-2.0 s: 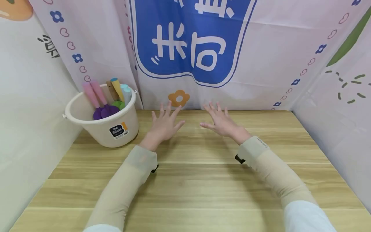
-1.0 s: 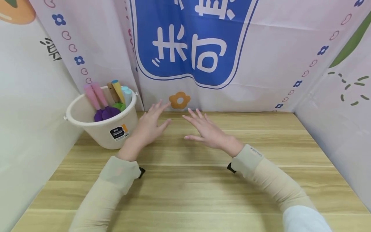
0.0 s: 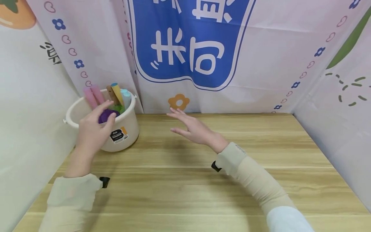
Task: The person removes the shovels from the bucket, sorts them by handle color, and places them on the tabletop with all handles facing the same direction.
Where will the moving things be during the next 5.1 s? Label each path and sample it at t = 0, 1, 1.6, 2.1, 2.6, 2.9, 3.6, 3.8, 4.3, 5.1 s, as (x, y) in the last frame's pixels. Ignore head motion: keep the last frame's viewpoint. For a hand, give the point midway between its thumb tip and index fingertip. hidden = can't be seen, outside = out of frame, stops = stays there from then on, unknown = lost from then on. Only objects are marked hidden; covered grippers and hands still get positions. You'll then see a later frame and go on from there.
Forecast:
white plastic bucket: (113, 126) (113, 126) (113, 126) (104, 123) (102, 124) (101, 124) (103, 125) (104, 126) (107, 127) (110, 129)
left hand: (110, 107) (59, 106) (57, 109) (59, 111) (60, 112) (60, 112) (63, 113) (64, 113) (71, 113) (74, 112)
right hand: (164, 122) (145, 117) (137, 111) (129, 111) (125, 110) (127, 111) (130, 111) (131, 111) (135, 112) (140, 114)

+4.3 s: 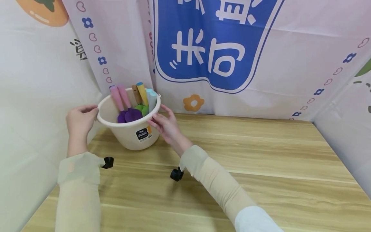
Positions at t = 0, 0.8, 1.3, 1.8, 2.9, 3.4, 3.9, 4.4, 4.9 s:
white plastic bucket: (131, 122) (134, 124) (137, 126) (140, 126) (148, 129) (153, 130) (159, 131) (162, 132) (165, 132)
left hand: (93, 107) (96, 106) (99, 108) (103, 109) (114, 107) (119, 107) (126, 107) (128, 108) (131, 109)
right hand: (153, 110) (157, 111) (160, 113) (164, 114) (174, 117) (179, 118) (186, 119) (189, 120) (192, 122)

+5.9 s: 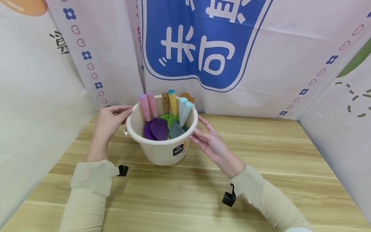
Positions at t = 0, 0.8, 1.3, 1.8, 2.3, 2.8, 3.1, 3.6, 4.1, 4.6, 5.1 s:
white plastic bucket: (163, 133) (169, 133) (172, 134) stops
light blue square-blade shovel: (183, 121) (183, 121) (183, 121) (183, 121) (183, 121) (183, 121) (183, 121) (183, 121) (183, 121) (194, 120) (192, 123)
left hand: (127, 109) (134, 109) (137, 109) (137, 110) (136, 110) (134, 109) (135, 109) (139, 110) (141, 110) unknown
right hand: (192, 123) (198, 124) (201, 124) (203, 123) (205, 121) (208, 118) (206, 114) (201, 108) (194, 107) (191, 108) (183, 111)

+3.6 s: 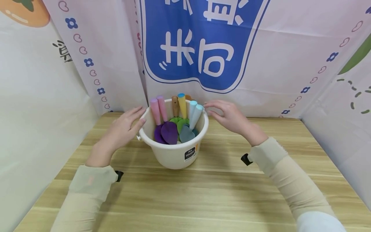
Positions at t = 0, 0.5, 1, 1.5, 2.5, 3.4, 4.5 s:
light blue square-blade shovel: (193, 124) (193, 124) (193, 123) (190, 126) (190, 116) (205, 105) (240, 97)
right hand: (201, 110) (195, 109) (191, 110) (184, 114) (195, 100) (225, 89) (268, 85)

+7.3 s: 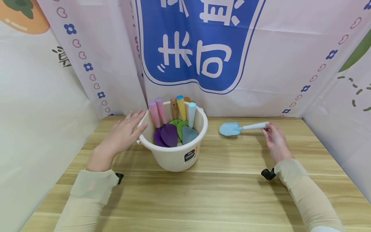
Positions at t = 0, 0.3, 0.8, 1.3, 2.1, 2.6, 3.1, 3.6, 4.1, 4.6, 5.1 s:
right hand: (261, 122) (262, 123) (261, 125) (261, 126) (259, 127) (260, 127) (264, 126) (262, 118) (257, 108) (246, 105) (225, 103)

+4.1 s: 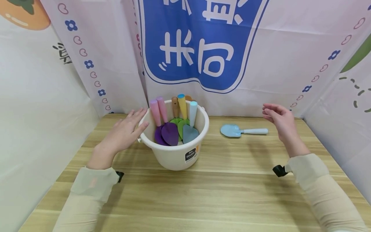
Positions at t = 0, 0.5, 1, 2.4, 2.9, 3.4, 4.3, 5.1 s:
light blue pointed shovel: (192, 124) (192, 124) (192, 124) (192, 124) (191, 125) (188, 126) (188, 115) (194, 111)
right hand: (258, 107) (248, 105) (227, 102) (189, 104) (184, 106) (179, 109) (189, 95) (206, 91)

